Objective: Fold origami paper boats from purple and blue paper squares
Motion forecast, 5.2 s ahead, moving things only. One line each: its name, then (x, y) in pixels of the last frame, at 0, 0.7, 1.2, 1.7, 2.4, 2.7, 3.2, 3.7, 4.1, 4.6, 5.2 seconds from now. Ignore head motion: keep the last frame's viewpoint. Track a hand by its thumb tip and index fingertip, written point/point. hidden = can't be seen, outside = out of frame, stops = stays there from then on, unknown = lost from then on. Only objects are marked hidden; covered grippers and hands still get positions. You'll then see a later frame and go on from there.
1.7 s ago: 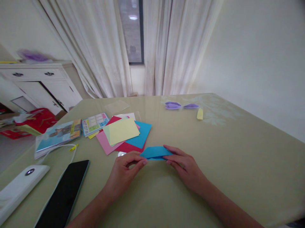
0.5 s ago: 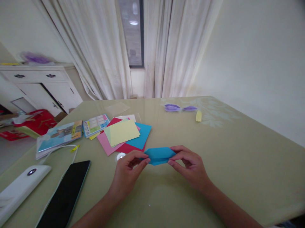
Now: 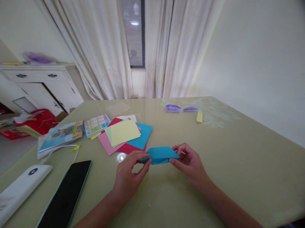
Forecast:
folded blue origami paper: (161, 155) (159, 156) (160, 156) (160, 157) (160, 159) (160, 160) (159, 163) (158, 164) (157, 164) (158, 165) (158, 166)
left hand: (148, 161)/(150, 157) (149, 159)/(150, 156) (151, 169)/(154, 163) (149, 163)/(153, 161) (150, 165)/(152, 162) (149, 166)/(151, 159) (150, 166)/(150, 165) (149, 166)/(149, 169) (148, 166)/(149, 169) (146, 167)/(147, 170) (145, 168)/(147, 169)
right hand: (171, 159)/(179, 157) (170, 160)/(169, 159) (171, 158)/(170, 157) (170, 155)/(169, 155) (168, 157)/(167, 156) (167, 157)/(164, 157) (168, 155)/(167, 160) (166, 166)/(166, 165) (167, 162)/(166, 166) stops

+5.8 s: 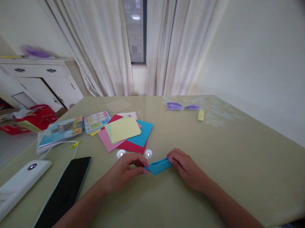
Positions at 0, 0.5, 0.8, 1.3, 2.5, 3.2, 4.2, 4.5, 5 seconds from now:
folded blue origami paper: (158, 167) (158, 164) (159, 158) (160, 161) (150, 161) (147, 163) (144, 163) (143, 163) (146, 166)
left hand: (147, 170)/(148, 169) (151, 170)/(152, 163) (145, 158)/(148, 153) (153, 166)/(156, 159) (146, 162)/(149, 163) (150, 165)/(148, 162) (143, 175)/(148, 176) (143, 176)/(148, 175) (144, 173)/(149, 174)
right hand: (169, 158)/(168, 164) (170, 158)/(170, 165) (170, 162)/(168, 162) (166, 167)/(163, 165) (155, 166)/(147, 158) (155, 165)/(145, 159) (158, 173)/(148, 169) stops

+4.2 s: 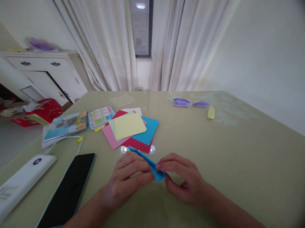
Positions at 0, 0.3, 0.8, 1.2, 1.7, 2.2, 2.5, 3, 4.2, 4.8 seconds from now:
folded blue origami paper: (151, 164) (150, 164) (153, 167) (153, 167) (159, 156) (157, 149) (156, 148) stops
left hand: (149, 177)/(156, 178) (149, 177)/(155, 177) (151, 175)/(156, 176) (150, 173)/(157, 175) (154, 164)/(152, 158) (146, 150)/(148, 149) (147, 153)/(149, 149) (145, 151)/(146, 151) (145, 147)/(142, 143) (143, 147)/(143, 142)
right hand: (166, 175)/(155, 171) (167, 174)/(155, 171) (167, 174)/(156, 169) (168, 175)/(155, 169) (170, 146)/(168, 144) (167, 148)/(166, 150) (169, 146)/(166, 147) (168, 147)/(168, 148) (167, 145)/(166, 144) (168, 150)/(166, 147)

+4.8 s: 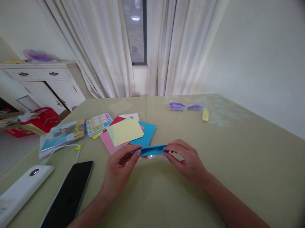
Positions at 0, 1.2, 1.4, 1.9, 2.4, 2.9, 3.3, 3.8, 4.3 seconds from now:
folded blue origami paper: (152, 151) (151, 168) (151, 169) (153, 168) (154, 166) (152, 167) (152, 166) (146, 178) (144, 179)
left hand: (141, 152)/(141, 147) (148, 163)/(152, 159) (148, 162)/(153, 157) (151, 164)/(155, 155) (150, 166)/(156, 154) (150, 166)/(157, 153) (152, 163)/(158, 152) (154, 163)/(158, 154) (151, 158)/(157, 153)
right hand: (165, 153)/(163, 150) (161, 166)/(159, 162) (162, 165)/(159, 160) (161, 168)/(156, 165) (157, 169)/(157, 158) (155, 170)/(156, 160) (156, 168)/(158, 161) (156, 166)/(159, 161) (155, 177)/(152, 170)

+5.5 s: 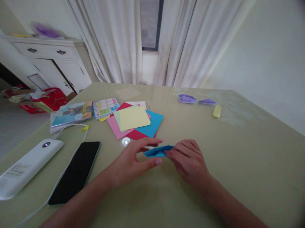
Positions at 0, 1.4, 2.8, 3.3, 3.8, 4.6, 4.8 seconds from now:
folded blue origami paper: (158, 152) (161, 153) (158, 154) (156, 157) (160, 154) (157, 160) (158, 155)
left hand: (160, 158)/(163, 144) (160, 157)/(161, 154) (159, 158)/(161, 160) (155, 154)/(162, 153) (156, 153)/(159, 153) (153, 149)/(157, 146) (154, 152)/(158, 146)
right hand: (169, 153)/(166, 157) (163, 155)/(160, 152) (164, 159)/(161, 156) (165, 156)/(162, 153) (167, 156)/(163, 153) (169, 150)/(166, 148) (171, 149)/(169, 148)

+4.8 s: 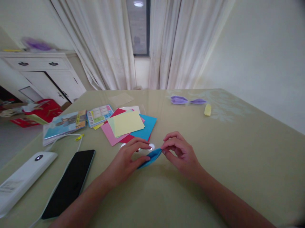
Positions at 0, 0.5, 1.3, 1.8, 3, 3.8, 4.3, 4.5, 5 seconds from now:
folded blue origami paper: (152, 158) (154, 154) (153, 150) (155, 153) (154, 158) (155, 147) (158, 152) stops
left hand: (149, 155)/(151, 149) (145, 153)/(152, 152) (144, 149)/(153, 141) (148, 153)/(156, 143) (144, 147)/(146, 134) (142, 149)/(147, 142) (147, 155)/(149, 151) (146, 153)/(150, 151) (146, 152)/(146, 151)
right hand: (164, 150)/(161, 150) (162, 149)/(162, 145) (160, 147)/(160, 143) (160, 148)/(160, 141) (160, 143)/(163, 134) (159, 148)/(159, 147) (160, 152)/(159, 152) (159, 154)/(157, 151) (160, 156)/(159, 148)

